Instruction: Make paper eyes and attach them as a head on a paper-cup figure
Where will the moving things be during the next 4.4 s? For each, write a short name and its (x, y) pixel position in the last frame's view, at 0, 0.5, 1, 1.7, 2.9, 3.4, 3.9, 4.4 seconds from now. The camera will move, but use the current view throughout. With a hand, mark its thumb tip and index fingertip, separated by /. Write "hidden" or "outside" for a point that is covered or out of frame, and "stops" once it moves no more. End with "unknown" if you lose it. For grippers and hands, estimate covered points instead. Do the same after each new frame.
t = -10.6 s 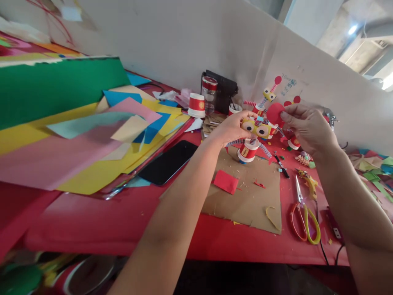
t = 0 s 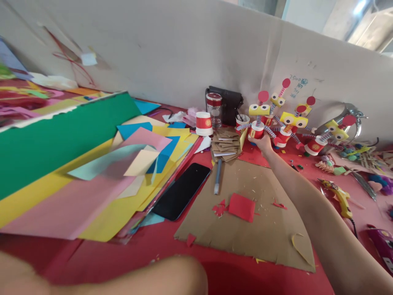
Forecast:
red paper circle: (263, 97) (269, 93) (269, 95) (276, 107) (253, 113) (256, 111) stops
paper-cup robot figure with yellow head: (257, 125) (260, 125) (264, 141) (266, 148) (254, 132) stops
right hand: (247, 138)/(256, 128) (247, 141)/(254, 131) (249, 165)/(256, 151) (250, 171)/(257, 157) (242, 146)/(249, 136) (242, 142)/(249, 134) unknown

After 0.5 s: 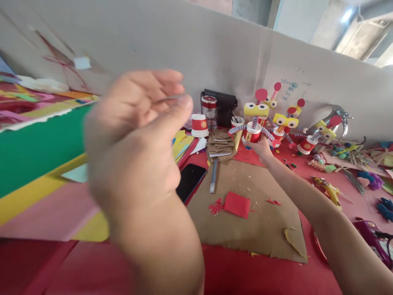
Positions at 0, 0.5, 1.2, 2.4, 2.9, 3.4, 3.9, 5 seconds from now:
red paper circle: (262, 95) (260, 97) (266, 108) (247, 115) (249, 113) (250, 110) (249, 110) (255, 108)
paper-cup robot figure with yellow head: (254, 126) (257, 140) (259, 146) (248, 133) (249, 131) (249, 129) (248, 130) (248, 132)
right hand: (241, 141)/(249, 132) (244, 164)/(250, 150) (244, 169)/(251, 156) (237, 147)/(244, 137) (238, 143)/(244, 135) unknown

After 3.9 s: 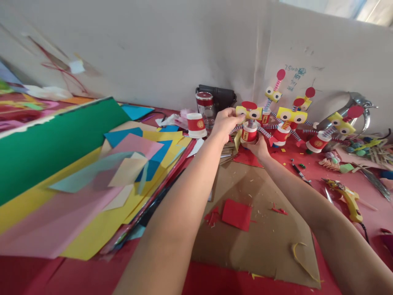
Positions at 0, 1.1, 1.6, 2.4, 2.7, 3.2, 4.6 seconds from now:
red paper circle: (249, 105) (255, 102) (256, 104) (256, 102) (255, 103) (253, 105) (251, 97)
left hand: (245, 116)/(241, 116) (245, 113)/(242, 118) (244, 115)/(242, 121) (242, 115)/(242, 120) (243, 116)/(242, 122) (241, 116)/(241, 117) (232, 126)/(231, 117)
right hand: (239, 142)/(249, 130) (257, 117)/(257, 122) (257, 118)/(258, 124) (257, 116)/(260, 124) (258, 116)/(259, 124) (258, 114)/(257, 118) (258, 110)/(257, 115)

